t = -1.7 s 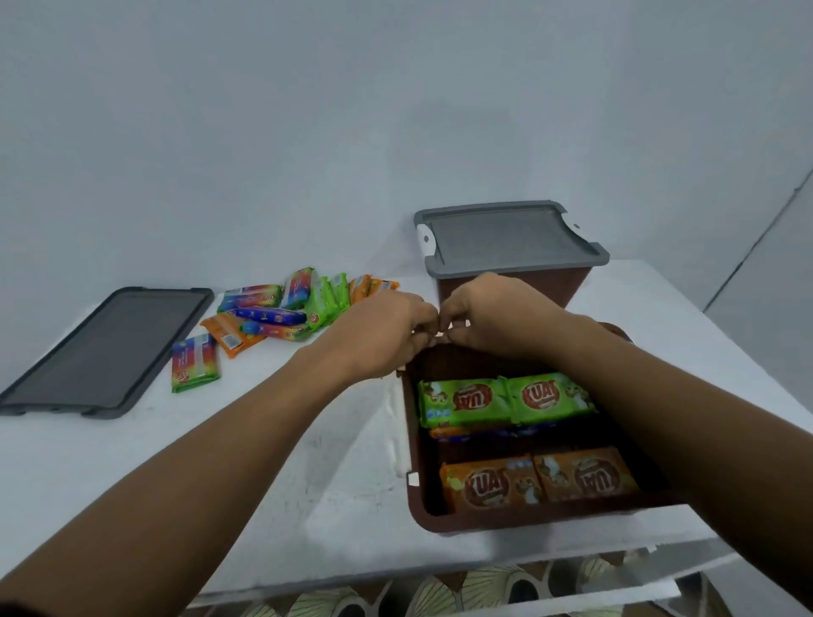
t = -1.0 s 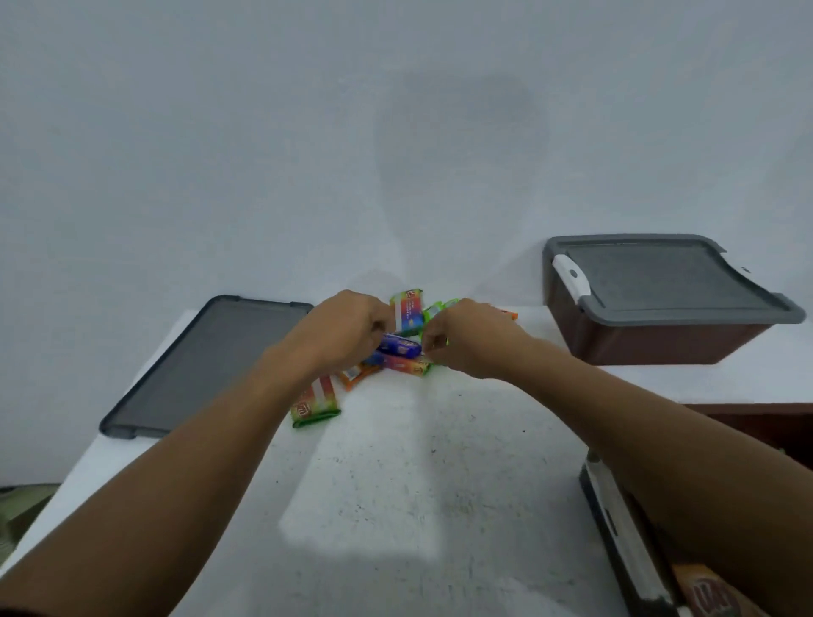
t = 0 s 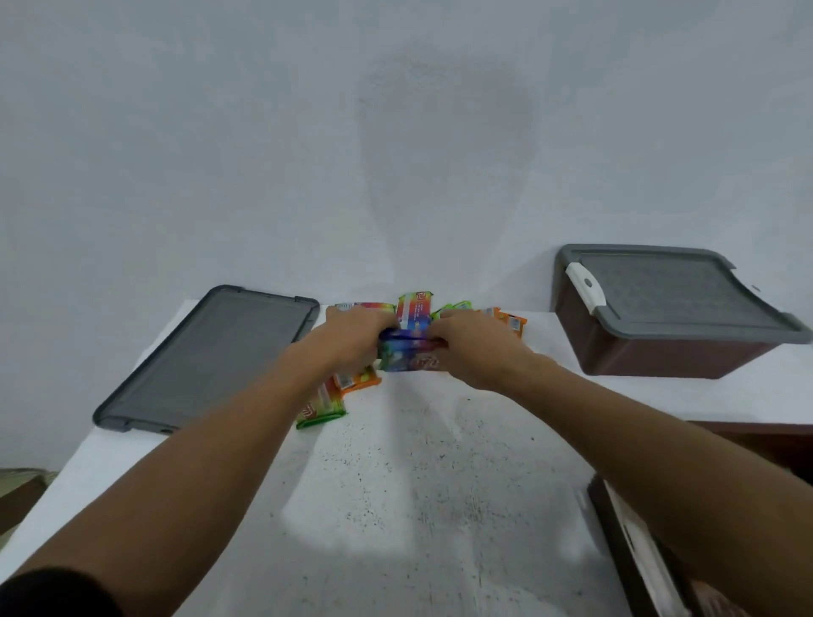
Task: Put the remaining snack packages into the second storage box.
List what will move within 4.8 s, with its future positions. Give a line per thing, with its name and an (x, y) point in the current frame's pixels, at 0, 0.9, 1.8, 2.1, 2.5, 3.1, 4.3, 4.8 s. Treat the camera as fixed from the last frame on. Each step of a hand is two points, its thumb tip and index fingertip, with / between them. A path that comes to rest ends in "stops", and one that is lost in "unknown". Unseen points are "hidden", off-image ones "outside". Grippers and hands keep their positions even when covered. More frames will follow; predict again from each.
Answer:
blue snack packet: (403, 337) (609, 422) (746, 616) stops
rainbow snack packet: (414, 356) (725, 417) outside outside outside stops
rainbow snack packet: (323, 405) (323, 405) (323, 405) (323, 405) (323, 405) (323, 405) (308, 381) (315, 392)
orange snack packet: (358, 378) (358, 378) (358, 378) (358, 378) (358, 378) (358, 378) (345, 364) (371, 372)
left hand: (381, 344)/(398, 335) (604, 407)/(594, 397) (727, 589)/(715, 572) (750, 608)/(715, 579) (773, 583)/(744, 560) (620, 437)/(614, 438) (338, 414)/(309, 367) (340, 399)/(312, 368)
right hand: (431, 349)/(427, 342) (769, 408)/(746, 398) outside/(810, 568) outside/(783, 583) outside/(765, 554) (639, 430)/(639, 439) (322, 363)/(354, 337) (359, 385)/(375, 356)

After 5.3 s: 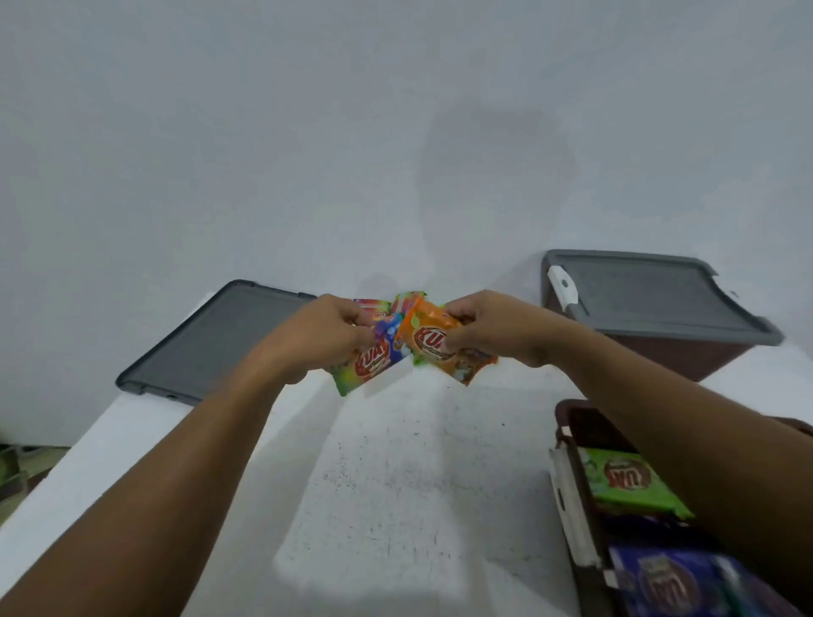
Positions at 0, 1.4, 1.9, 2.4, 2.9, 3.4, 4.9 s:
rainbow snack packet: (370, 356) (630, 468) stops
orange snack packet: (443, 341) (727, 483) (706, 481) (727, 480) stops
rainbow snack packet: (371, 307) (371, 307) (371, 307) (371, 307) (371, 307) (374, 310) (486, 350)
rainbow snack packet: (406, 303) (406, 303) (406, 303) (406, 303) (406, 303) (406, 310) (589, 334)
left hand: (369, 339)/(373, 340) (649, 446)/(643, 437) (651, 499)/(657, 459) (612, 395)/(605, 403) (446, 326)/(443, 339) (371, 316)/(373, 298) (501, 333)/(503, 320)
right hand: (438, 346)/(431, 330) (742, 469)/(711, 448) (721, 507)/(684, 455) (645, 405)/(645, 413) (487, 338)/(495, 352) (399, 326)/(405, 303) (610, 307)/(597, 301)

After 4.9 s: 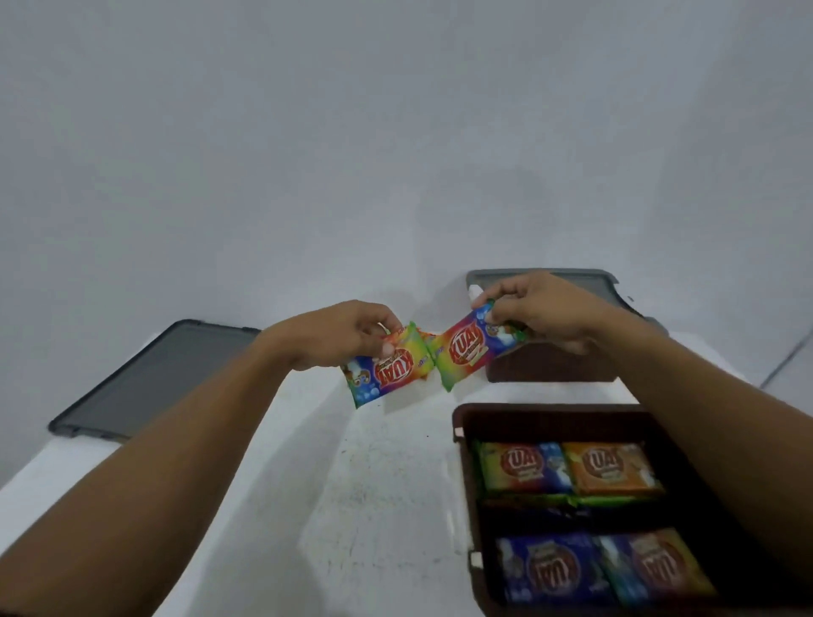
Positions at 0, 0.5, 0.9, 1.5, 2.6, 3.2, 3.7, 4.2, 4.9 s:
rainbow snack packet: (387, 365) (522, 454) (559, 553) (555, 561) (561, 565) stops
rainbow snack packet: (475, 343) (634, 443) (659, 546) (660, 566) stops
green snack packet: (371, 357) (371, 357) (371, 357) (371, 357) (371, 357) (365, 355) (358, 347) (355, 351) (443, 341)
green snack packet: (392, 346) (392, 346) (392, 346) (392, 346) (392, 346) (388, 347) (380, 343) (374, 353) (483, 330)
left hand: (395, 348)/(400, 337) (545, 431)/(551, 418) (582, 534)/(588, 522) (583, 575)/(580, 534) (451, 401)/(443, 405) (369, 351)/(353, 348) (375, 350)/(355, 353) (351, 355)/(356, 355) (424, 355)/(447, 336)
right hand: (486, 318)/(478, 313) (657, 413)/(643, 408) (670, 516)/(655, 505) (660, 579)/(622, 543) (462, 393)/(461, 397) (401, 343)/(394, 350) (367, 347)/(370, 347) (359, 338)/(365, 340) (485, 341)/(485, 300)

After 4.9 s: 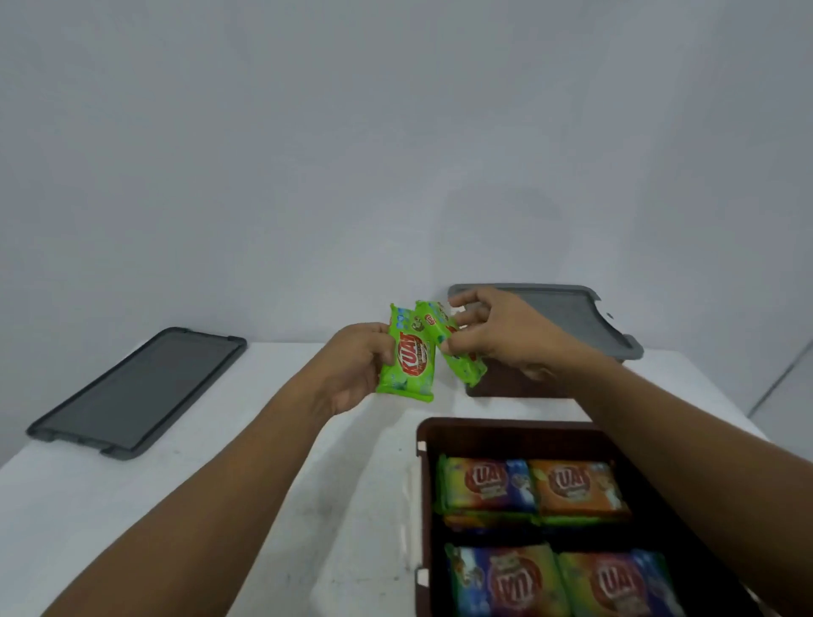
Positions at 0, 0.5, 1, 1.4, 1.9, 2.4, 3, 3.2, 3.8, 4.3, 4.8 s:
green snack packet: (410, 354) (479, 468) (494, 481) (506, 478) (490, 479) stops
green snack packet: (451, 343) (590, 458) (579, 487) stops
orange snack packet: (381, 363) (381, 363) (381, 363) (381, 363) (381, 363) (381, 363) (368, 362) (368, 363) (347, 353) (387, 380) (504, 530)
orange snack packet: (405, 369) (405, 369) (405, 369) (405, 369) (405, 369) (405, 369) (399, 365) (397, 365) (388, 352) (474, 368) (638, 538)
left hand: (388, 367)/(413, 348) (500, 463)/(508, 449) (520, 474)/(516, 454) (519, 501)/(507, 471) (482, 417)/(478, 421) (357, 384)/(365, 391) (380, 355)/(361, 357) (383, 357)/(363, 355) (358, 345)/(367, 343) (408, 338)/(436, 369) (561, 518)/(546, 526)
right hand: (447, 354)/(450, 313) (608, 480)/(565, 424) (599, 517)/(558, 464) (588, 504)/(557, 466) (515, 424)/(504, 413) (406, 374)/(404, 379) (407, 363)/(413, 364) (402, 363)/(410, 364) (392, 341)/(387, 347) (470, 334)/(438, 366) (605, 521)/(598, 519)

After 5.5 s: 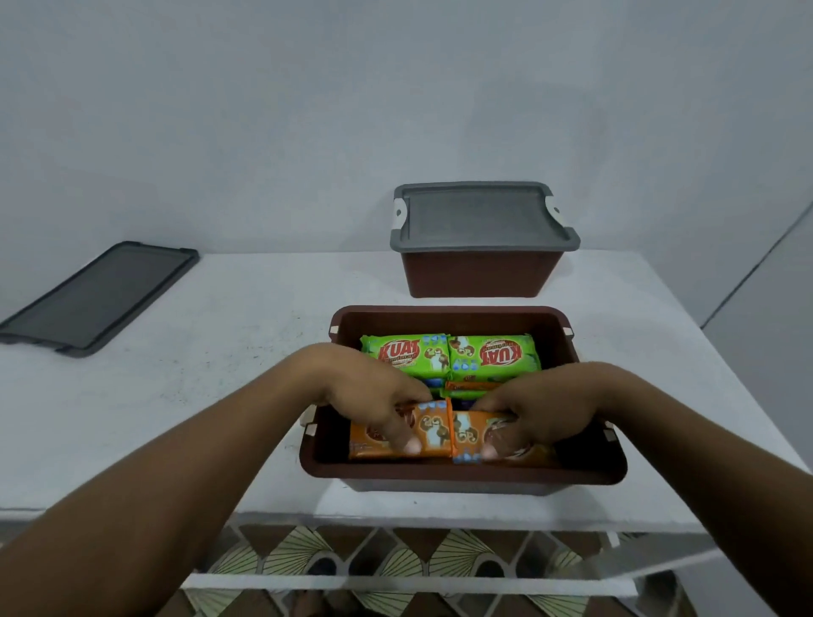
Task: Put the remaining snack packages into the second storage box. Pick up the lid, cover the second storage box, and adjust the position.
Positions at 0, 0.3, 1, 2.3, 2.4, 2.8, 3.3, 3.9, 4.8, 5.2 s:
orange snack packet: (401, 430) (401, 438) (381, 437) (381, 437) (381, 437) (381, 437) (381, 437) (381, 437) hidden hidden
gray plastic box lid: (97, 296) (97, 296) (97, 296) (98, 302) (95, 301) (72, 248) (78, 196) (382, 262) (455, 390) (455, 392)
left hand: (420, 447)/(434, 415) (406, 456)/(440, 428) (325, 341)/(332, 338) (58, 349)/(66, 344) (56, 349)/(59, 344) outside outside (245, 251)/(254, 231) (337, 359)/(333, 362) (338, 361)/(358, 373)
right hand: (481, 454)/(466, 430) (494, 458)/(473, 432) (335, 326)/(329, 328) (169, 249)/(191, 245) (168, 245)/(181, 249) (158, 190)/(172, 208) (212, 176)/(212, 117) (513, 222)/(510, 213) (583, 363)/(586, 358) (623, 377)/(583, 383)

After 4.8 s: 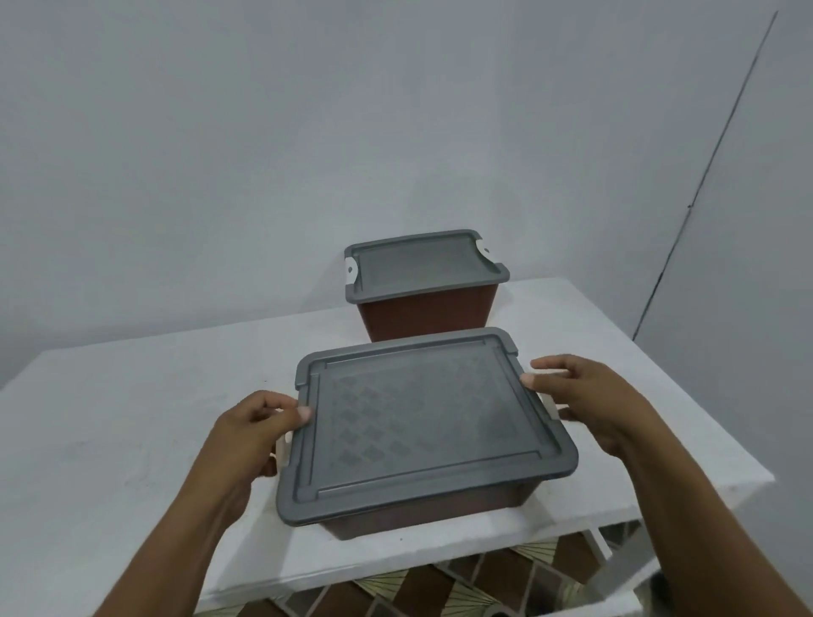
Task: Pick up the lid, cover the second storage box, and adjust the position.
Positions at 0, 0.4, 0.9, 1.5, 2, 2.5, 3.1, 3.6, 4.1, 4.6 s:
gray plastic box lid: (419, 417) (423, 420) (422, 421) (422, 419) (416, 415) (412, 416) (253, 388) (182, 315) (213, 283) (217, 283)
brown plastic storage box: (424, 468) (424, 468) (422, 472) (425, 470) (424, 467) (425, 467) (291, 437) (213, 357) (240, 324) (243, 325)
left hand: (306, 407)/(302, 410) (307, 407)/(327, 417) (303, 406)/(322, 412) (281, 419)/(307, 424) (309, 404)/(321, 414) (306, 396)/(324, 418) (174, 388)/(186, 403) (120, 316)/(136, 329) (163, 280)/(178, 306) (166, 279)/(182, 301)
right hand: (523, 373)/(527, 369) (557, 379)/(528, 391) (522, 378)/(513, 397) (517, 382)/(519, 409) (516, 380)/(515, 408) (512, 374)/(507, 396) (380, 346)/(380, 370) (291, 289)/(296, 312) (306, 264)/(323, 286) (304, 264)/(320, 286)

